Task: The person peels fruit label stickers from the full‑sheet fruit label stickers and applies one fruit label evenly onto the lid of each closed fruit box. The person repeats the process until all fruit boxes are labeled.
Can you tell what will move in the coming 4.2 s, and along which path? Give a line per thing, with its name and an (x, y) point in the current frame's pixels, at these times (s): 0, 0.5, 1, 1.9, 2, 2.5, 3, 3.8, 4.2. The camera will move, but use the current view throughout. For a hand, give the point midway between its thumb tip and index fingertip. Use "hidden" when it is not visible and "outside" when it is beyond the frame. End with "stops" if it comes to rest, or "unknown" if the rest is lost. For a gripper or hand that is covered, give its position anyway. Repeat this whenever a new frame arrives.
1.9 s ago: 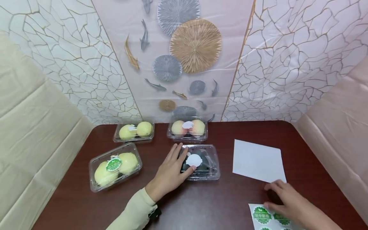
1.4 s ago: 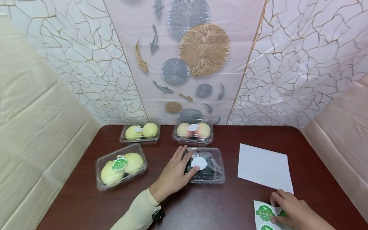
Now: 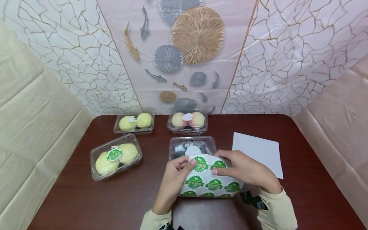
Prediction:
sheet of green fruit stickers: (212, 179) (212, 178) (214, 176) (212, 184) (212, 186) (219, 196) (255, 203) (258, 195) (258, 195)
round green fruit label: (200, 164) (197, 162) (195, 158) (194, 171) (193, 172) (196, 169) (183, 161) (187, 160) (191, 158)
round green fruit label: (219, 167) (218, 166) (216, 165) (211, 168) (211, 169) (222, 179) (254, 184) (252, 177) (252, 177)
left hand: (202, 163) (198, 159) (199, 159) (201, 166) (201, 166) (198, 167) (181, 161) (184, 158) (190, 165)
right hand: (214, 168) (210, 168) (210, 166) (205, 168) (205, 168) (214, 176) (245, 182) (195, 168) (192, 165)

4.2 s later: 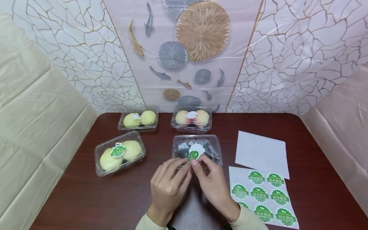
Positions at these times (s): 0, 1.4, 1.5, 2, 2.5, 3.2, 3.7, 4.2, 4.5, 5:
round green fruit label: (194, 157) (198, 164) (198, 162) (198, 163) (198, 163) (200, 162) (197, 147) stops
left hand: (193, 164) (195, 163) (194, 163) (193, 162) (195, 163) (196, 162) (193, 147) (193, 147) (190, 145) (190, 147)
right hand: (195, 163) (208, 165) (208, 164) (208, 165) (208, 166) (209, 163) (207, 148) (209, 147) (206, 145) (206, 146)

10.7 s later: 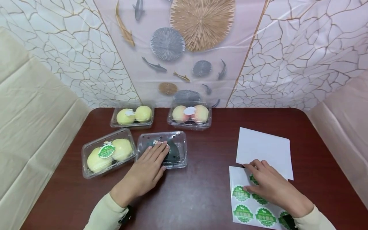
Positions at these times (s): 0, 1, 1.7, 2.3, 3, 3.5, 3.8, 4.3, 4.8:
sheet of green fruit stickers: (260, 197) (250, 191) (237, 176) (217, 168) (207, 158) (212, 158) (216, 158) (226, 170) (231, 179)
clear box of dark fruit: (163, 150) (176, 154) (160, 143) stops
round green fruit label: (256, 178) (255, 170) (241, 159) (225, 157) (206, 140) (213, 142) (214, 144) (214, 161) (218, 161)
left hand: (171, 157) (184, 161) (170, 147) (209, 152) (192, 143) (193, 140) (216, 152) (223, 157) (224, 161)
right hand: (246, 177) (241, 168) (229, 156) (219, 146) (226, 145) (225, 148) (226, 152) (224, 159) (225, 165)

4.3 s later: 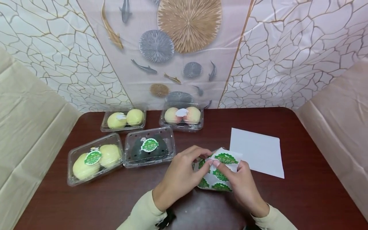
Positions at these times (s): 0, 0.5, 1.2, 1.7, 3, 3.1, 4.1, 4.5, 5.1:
sheet of green fruit stickers: (218, 171) (222, 179) (220, 179) (229, 179) stops
round green fruit label: (206, 162) (210, 162) (194, 143) (193, 142) (199, 151) (199, 151) (184, 110) (183, 111) (182, 113)
left hand: (215, 158) (216, 161) (192, 142) (191, 141) (196, 146) (195, 146) (182, 111) (180, 112) (179, 114)
right hand: (216, 160) (217, 166) (233, 164) (254, 159) (210, 159) (210, 158) (194, 108) (193, 112) (196, 112)

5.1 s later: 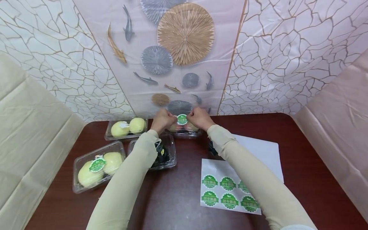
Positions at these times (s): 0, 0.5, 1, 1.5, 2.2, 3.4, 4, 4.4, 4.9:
left hand: (179, 121) (177, 121) (176, 120) (174, 121) (187, 131) (184, 125) (185, 123) (174, 124) (160, 148)
right hand: (195, 118) (195, 117) (194, 118) (194, 120) (190, 126) (192, 129) (191, 131) (193, 132) (176, 152)

